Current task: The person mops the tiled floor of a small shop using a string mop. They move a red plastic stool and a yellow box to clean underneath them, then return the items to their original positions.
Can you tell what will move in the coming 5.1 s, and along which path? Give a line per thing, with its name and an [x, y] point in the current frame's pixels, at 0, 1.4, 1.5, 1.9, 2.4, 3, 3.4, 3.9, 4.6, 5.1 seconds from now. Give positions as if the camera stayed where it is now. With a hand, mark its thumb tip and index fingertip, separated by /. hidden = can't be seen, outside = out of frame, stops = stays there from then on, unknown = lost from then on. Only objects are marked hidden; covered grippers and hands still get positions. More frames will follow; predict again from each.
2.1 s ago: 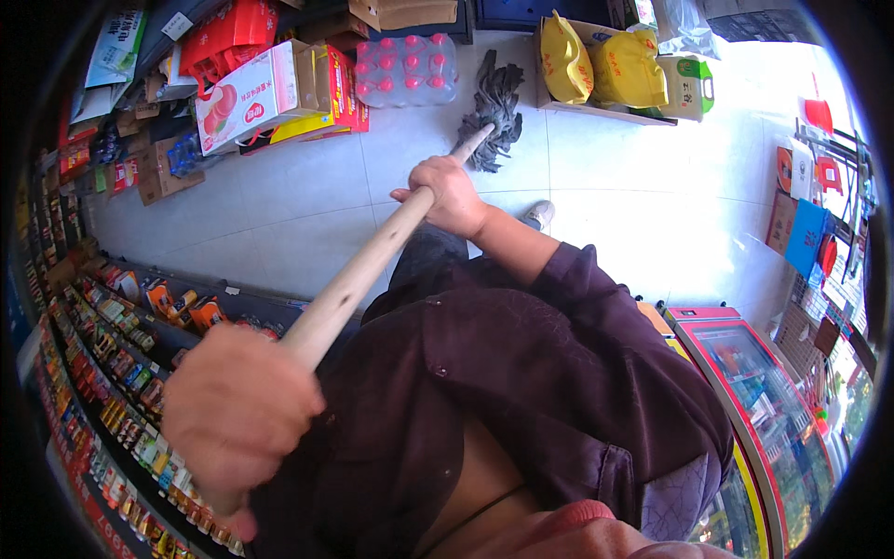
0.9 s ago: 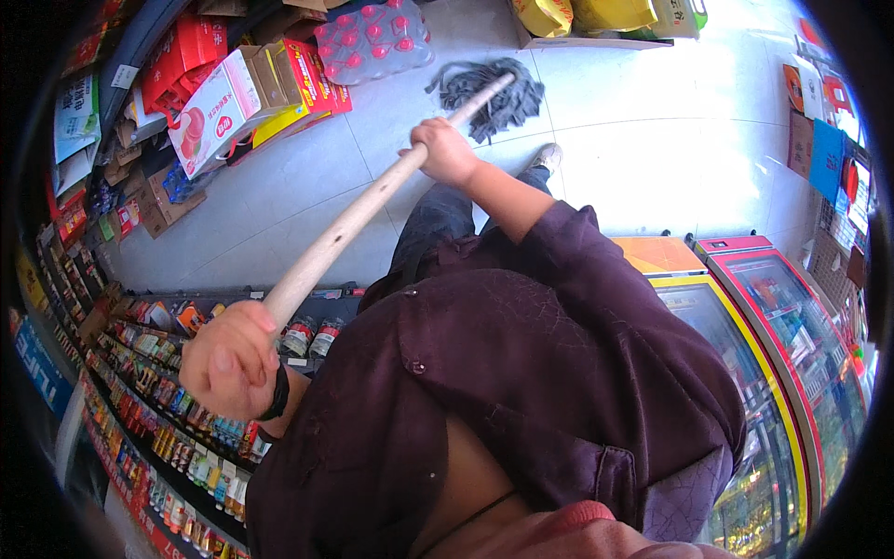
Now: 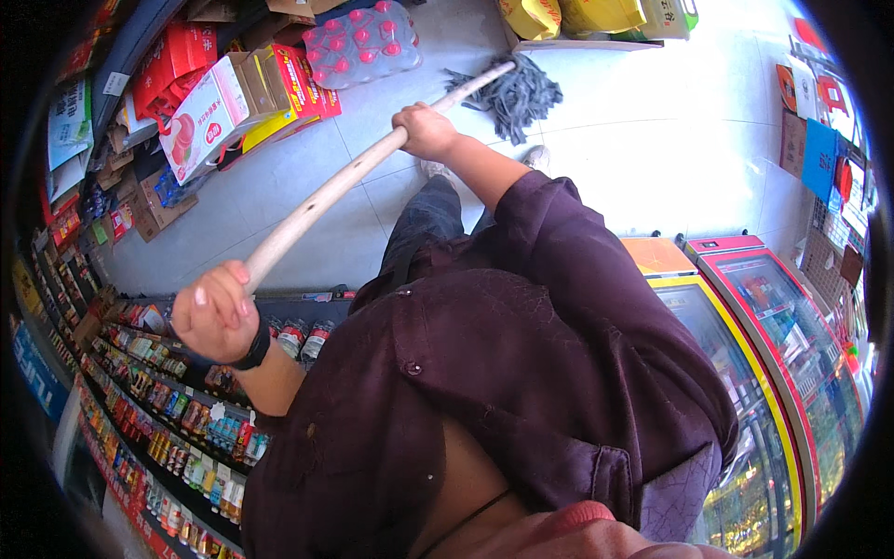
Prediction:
grey string mop with wooden handle: [441, 106] [404, 192] [418, 192] [457, 198] [453, 210] [528, 208] [581, 174] [659, 163] [707, 196] [746, 154]
left hand: [204, 301]/[221, 313] [149, 346]/[158, 357] [159, 325]/[167, 337] [280, 230]/[283, 247] [187, 264]/[188, 281] [355, 278]/[361, 279] [427, 255]/[433, 260] [589, 203]/[590, 219] [597, 99]/[590, 101] [604, 42]/[600, 47]
right hand: [397, 140]/[398, 133] [343, 238]/[347, 229] [359, 233]/[361, 227] [455, 204]/[462, 197] [375, 249]/[381, 234] [474, 227]/[469, 218] [531, 191]/[527, 185] [629, 161]/[632, 162] [670, 255]/[667, 246] [726, 204]/[724, 199]

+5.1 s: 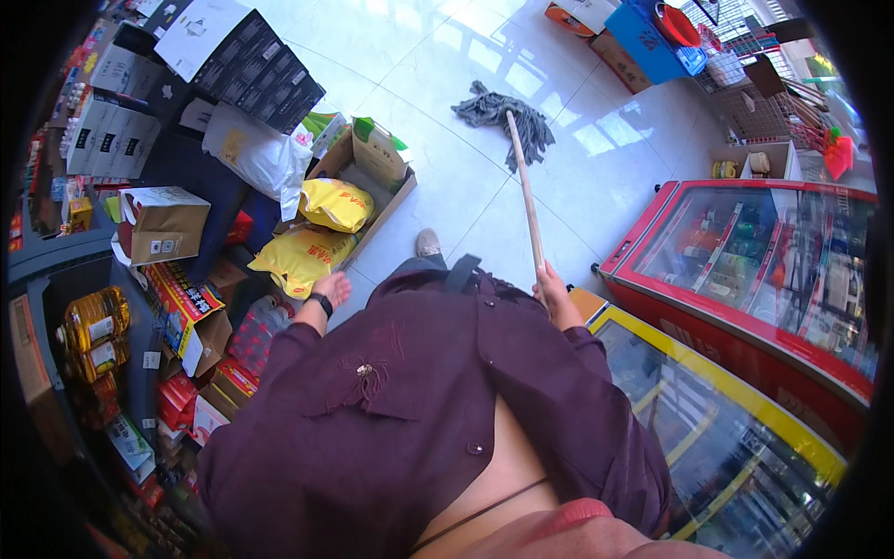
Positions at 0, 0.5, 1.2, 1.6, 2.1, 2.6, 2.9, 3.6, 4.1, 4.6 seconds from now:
grey string mop with wooden handle: [528, 196] [547, 113] [544, 11] outside outside outside outside outside outside outside
left hand: [339, 272]/[342, 275] [355, 195]/[356, 200] [395, 149]/[393, 157] [404, 43]/[403, 49] [400, 6]/[400, 12] outside outside outside outside outside
right hand: [538, 268]/[543, 258] [566, 169]/[566, 166] [573, 49]/[572, 51] outside/[561, 3] outside outside outside outside outside outside

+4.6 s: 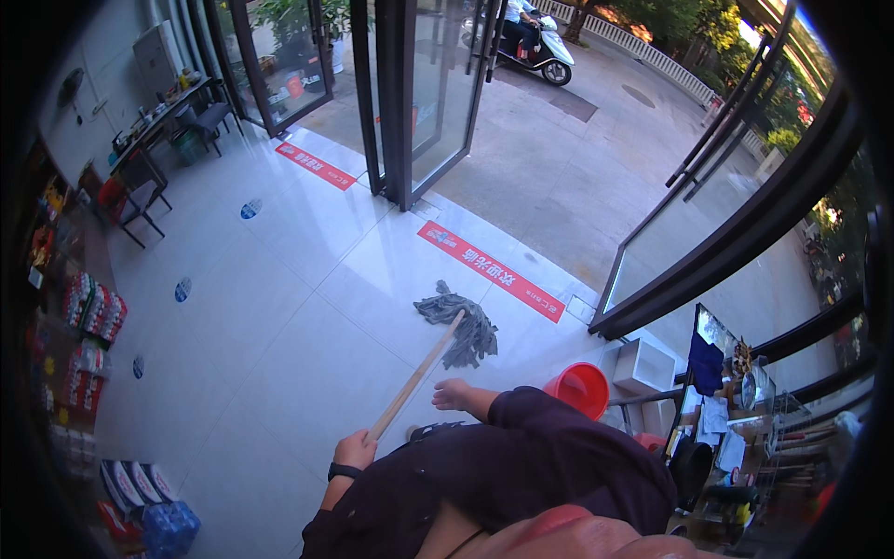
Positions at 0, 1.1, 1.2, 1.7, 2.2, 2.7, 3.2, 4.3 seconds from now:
grey string mop with wooden handle: [423, 368] [458, 296] [458, 294] [509, 266] [506, 283] [385, 407] [317, 511] [390, 413]
left hand: [375, 441]/[369, 433] [386, 329]/[371, 326] [392, 321]/[378, 318] [455, 309]/[446, 311] [430, 364]/[419, 376] [373, 537]/[383, 549] outside [322, 526]/[328, 526]
right hand: [435, 384]/[434, 388] [419, 344]/[410, 335] [418, 345]/[415, 340] [489, 299]/[488, 297] [490, 325]/[489, 319] [399, 450]/[397, 441] [355, 517]/[349, 521] [409, 454]/[405, 449]

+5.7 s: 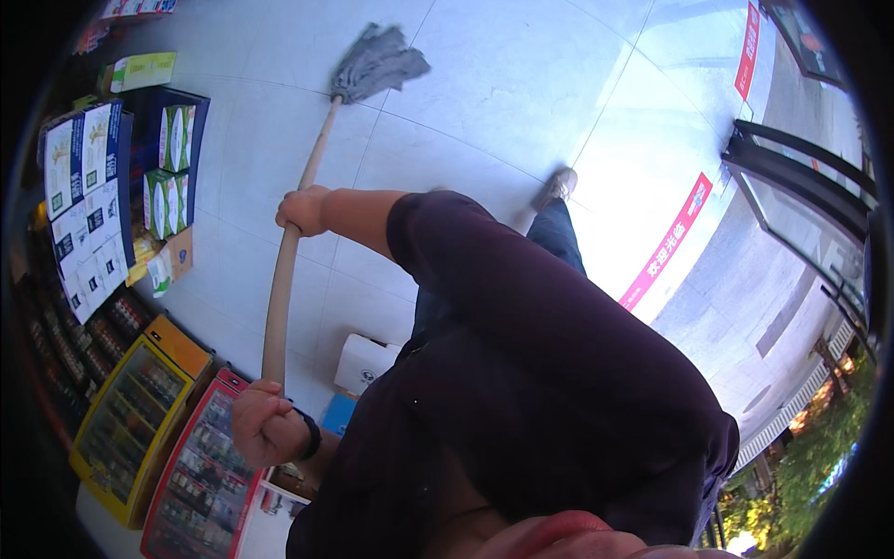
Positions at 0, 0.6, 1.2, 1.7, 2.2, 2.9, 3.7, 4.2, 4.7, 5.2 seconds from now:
grey string mop with wooden handle: [309, 176] [662, 85] [760, 250] [653, 112] [568, 39] [736, 225] [645, 239] [684, 230] [689, 147] [585, 3]
left hand: [245, 416]/[267, 410] [700, 107]/[707, 127] [747, 161]/[755, 173] outside unknown
right hand: [297, 236]/[290, 230] [554, 90]/[567, 91] [720, 227]/[719, 231] [574, 75]/[576, 68] [485, 19]/[483, 16] [703, 177]/[703, 173] [627, 181]/[631, 184] [646, 203]/[646, 201] [615, 131]/[619, 130] [539, 41]/[558, 41]

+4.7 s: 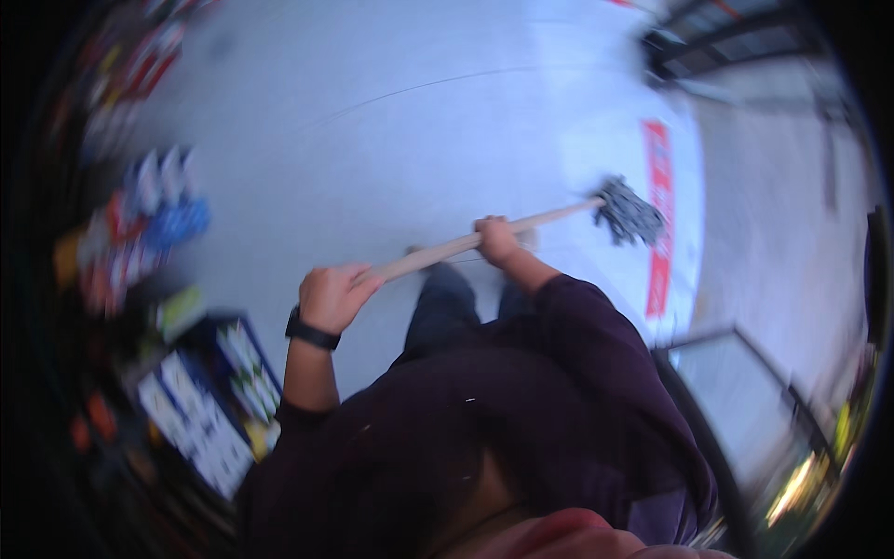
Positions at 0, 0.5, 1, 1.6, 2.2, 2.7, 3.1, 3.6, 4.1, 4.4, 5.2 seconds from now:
grey string mop with wooden handle: [522, 225] [343, 222] [331, 181] [192, 162] [171, 158] [141, 197] [138, 233] [144, 296] [154, 307] [155, 322] [165, 338]
left hand: [378, 279]/[369, 271] [290, 320]/[294, 311] [263, 251]/[271, 238] [148, 236]/[151, 225] [149, 211]/[148, 205] [120, 256]/[118, 251] [122, 281]/[120, 275] [125, 324]/[122, 319] [146, 327]/[141, 321] [146, 348]/[142, 344] [147, 332]/[144, 331]
right hand: [477, 241]/[479, 238] [374, 228]/[382, 218] [362, 181]/[366, 176] [229, 177]/[231, 169] [210, 155]/[207, 149] [173, 206]/[173, 203] [170, 242]/[168, 237] [177, 304]/[174, 298] [183, 305]/[182, 302] [183, 323]/[181, 320] [188, 325]/[186, 324]

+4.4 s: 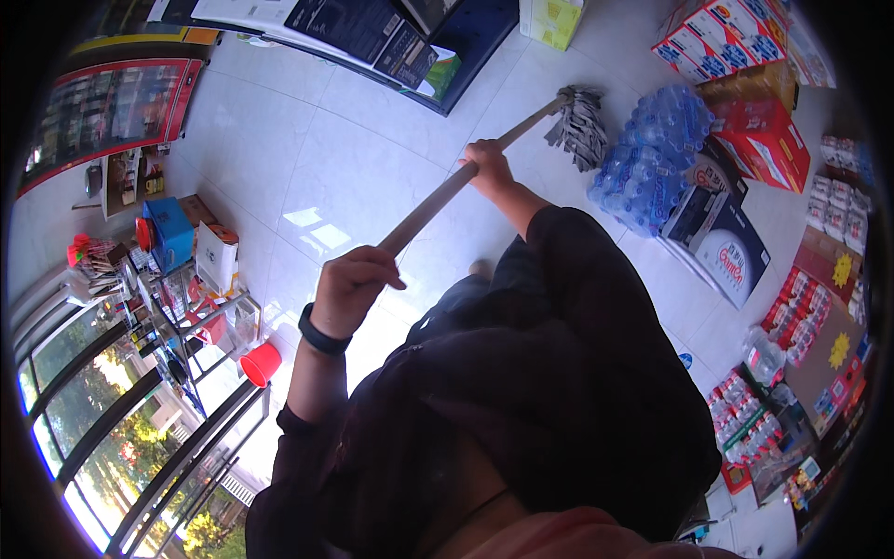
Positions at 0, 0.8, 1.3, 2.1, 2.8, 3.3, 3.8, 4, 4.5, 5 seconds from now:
grey string mop with wooden handle: [506, 140] [458, 109] [386, 297] [376, 350] [328, 375] [311, 417] [315, 441] [317, 460] [312, 453] [296, 448]
left hand: [382, 282]/[399, 282] [432, 273]/[442, 268] [391, 446]/[395, 445] [393, 425]/[388, 415] [334, 449]/[328, 435] [326, 473]/[322, 463] [331, 487]/[326, 479] [334, 507]/[331, 502] [305, 524]/[298, 523] outside
right hand: [460, 160]/[469, 160] [454, 151]/[460, 146] [410, 308]/[413, 303] [391, 303]/[403, 300] [347, 339]/[351, 342] [328, 390]/[334, 388] [335, 414]/[337, 414] [341, 438]/[344, 437] [315, 456]/[315, 456] [292, 447]/[296, 448]

